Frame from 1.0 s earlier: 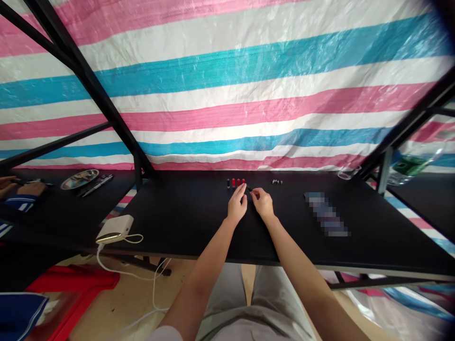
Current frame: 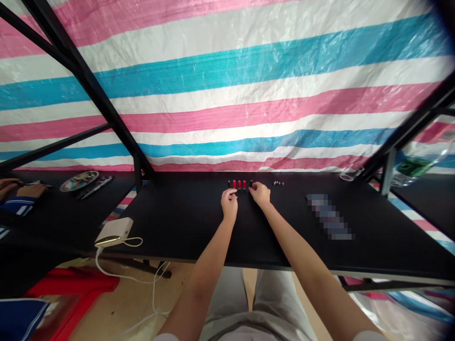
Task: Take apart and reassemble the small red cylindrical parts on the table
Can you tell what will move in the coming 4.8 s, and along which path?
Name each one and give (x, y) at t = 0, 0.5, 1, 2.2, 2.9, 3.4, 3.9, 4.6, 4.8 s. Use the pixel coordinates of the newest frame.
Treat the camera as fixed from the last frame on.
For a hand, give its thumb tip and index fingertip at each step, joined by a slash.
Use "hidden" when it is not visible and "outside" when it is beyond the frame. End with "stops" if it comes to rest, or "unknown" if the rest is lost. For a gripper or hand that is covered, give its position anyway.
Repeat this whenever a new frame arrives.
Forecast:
small black cylinder: (251, 184) (250, 183) (251, 184) (251, 184) (251, 184) (254, 184) (246, 194) stops
left hand: (234, 195)/(237, 191) (232, 196)/(236, 192) (236, 193)/(238, 193) (237, 193)/(239, 195) (236, 193)/(238, 195) (239, 192)/(240, 193) (243, 192)/(245, 191) (237, 190)/(238, 191) (239, 190)/(239, 191)
right hand: (251, 188)/(251, 188) (250, 189)/(251, 188) (261, 194)/(259, 191) (261, 196)/(258, 193) (248, 197)/(247, 190) (255, 191)/(255, 190) (250, 196)/(249, 192) (248, 198)/(248, 192) (247, 199)/(246, 196)

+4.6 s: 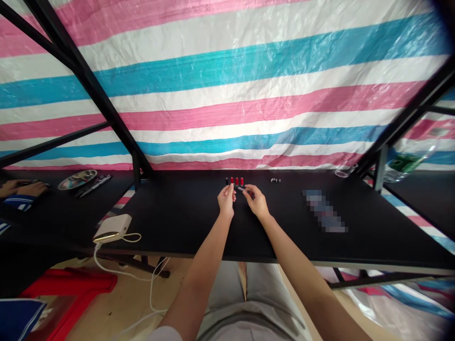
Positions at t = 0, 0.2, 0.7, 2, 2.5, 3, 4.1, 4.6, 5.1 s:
small black cylinder: (238, 188) (240, 190) (240, 188) (254, 177) stops
small red cylinder: (242, 181) (242, 181) (242, 181) (242, 181) (242, 181) (242, 181) (247, 188) (247, 189) (237, 186)
small clear tube: (242, 189) (242, 189) (244, 189) hidden (258, 175) stops
left hand: (234, 185)/(235, 187) (236, 185)/(236, 186) (243, 192)/(243, 189) (241, 196)/(246, 193) (241, 196)/(246, 193) (241, 196)/(245, 190) (244, 186)/(244, 185) stops
right hand: (245, 193)/(244, 187) (244, 194)/(242, 192) (246, 192)/(244, 190) (255, 180)/(255, 179) (256, 181)/(256, 180) (255, 184)/(258, 181) (254, 188)/(252, 187) (254, 187)/(251, 195) (248, 190)/(246, 186)

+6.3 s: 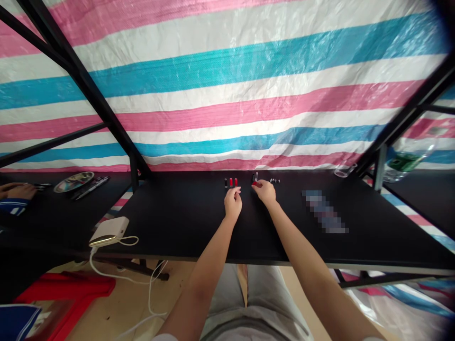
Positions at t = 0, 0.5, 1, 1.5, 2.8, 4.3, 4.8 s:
small clear tube: hidden hidden hidden hidden hidden (243, 190) (260, 186)
left hand: (237, 194)/(242, 188) (239, 196)/(244, 192) (239, 196)/(244, 192) (240, 196)/(244, 193) (239, 184)/(241, 184) (240, 188)/(238, 189) (244, 191)/(243, 191)
right hand: (253, 186)/(254, 186) (253, 183)/(254, 183) (256, 185)/(257, 184) (255, 184)/(257, 183) (252, 190)/(251, 187) (247, 194)/(245, 192) (260, 188)/(260, 187)

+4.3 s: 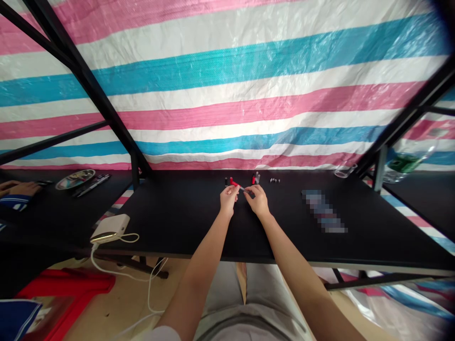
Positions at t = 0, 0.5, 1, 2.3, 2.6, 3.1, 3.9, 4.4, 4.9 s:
small red cylinder: (235, 185) (240, 187) (245, 186) (253, 181) stops
small red cylinder: (230, 180) (230, 180) (230, 180) (230, 180) (235, 181) (242, 183) (239, 184) (236, 184) (248, 188)
small clear tube: (243, 189) (260, 185) (258, 183) (259, 179) stops
small clear tube: hidden hidden hidden hidden hidden hidden hidden (243, 187) (260, 187)
left hand: (240, 186)/(238, 188) (244, 189)/(243, 189) (249, 190)/(247, 190) (242, 187)/(235, 173) (236, 185)/(233, 175) (238, 181)/(239, 181) (240, 186)/(240, 186) (239, 185)/(238, 186) (251, 191)/(251, 191)
right hand: (247, 192)/(245, 190) (260, 187)/(260, 186) (258, 185)/(259, 184) (258, 186)/(259, 188) (255, 185)/(254, 187) (247, 186)/(245, 186) (245, 188)/(243, 189) (247, 191)/(246, 190) (260, 190)/(260, 189)

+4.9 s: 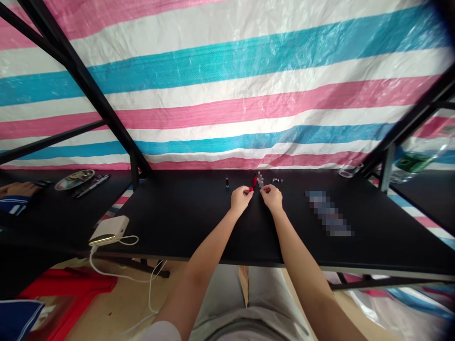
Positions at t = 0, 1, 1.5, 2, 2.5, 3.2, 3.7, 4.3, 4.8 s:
small black cylinder: (227, 182) (227, 182) (227, 182) (232, 184) (238, 188) (231, 187) (243, 191) (251, 190) (253, 192)
small clear tube: hidden hidden hidden hidden hidden (241, 189) (260, 195) stops
left hand: (253, 192)/(253, 192) (250, 194)/(249, 192) (236, 187)/(219, 178) (236, 185)/(235, 184) (240, 188)/(240, 186) (234, 185)/(233, 185) (249, 194)/(247, 192) (254, 192)/(253, 192) (254, 197)/(255, 183)
right hand: (262, 191)/(262, 190) (260, 189)/(261, 189) (258, 191)/(261, 195) (246, 192)/(248, 196) (243, 192)/(241, 193) (246, 194)/(245, 194) (260, 192)/(260, 192) (261, 194)/(262, 194) (261, 195)/(263, 193)

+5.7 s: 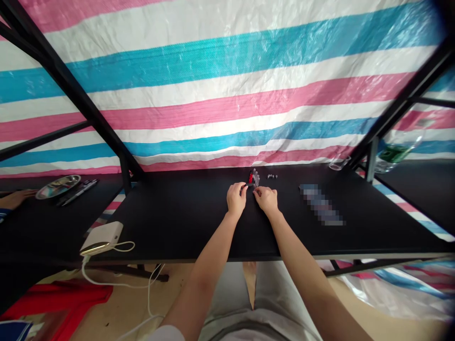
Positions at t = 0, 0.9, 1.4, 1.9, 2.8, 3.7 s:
small red cylinder: (250, 181) (250, 181) (250, 181) (250, 181) (250, 181) (240, 189)
small black cylinder: (247, 186) (252, 188) (247, 188) (224, 179) (222, 182) (222, 182)
left hand: (247, 188)/(248, 185) (251, 190)/(254, 184) (249, 189)/(247, 186) (227, 182)/(226, 183) (242, 192)/(242, 189) (238, 191)/(237, 190)

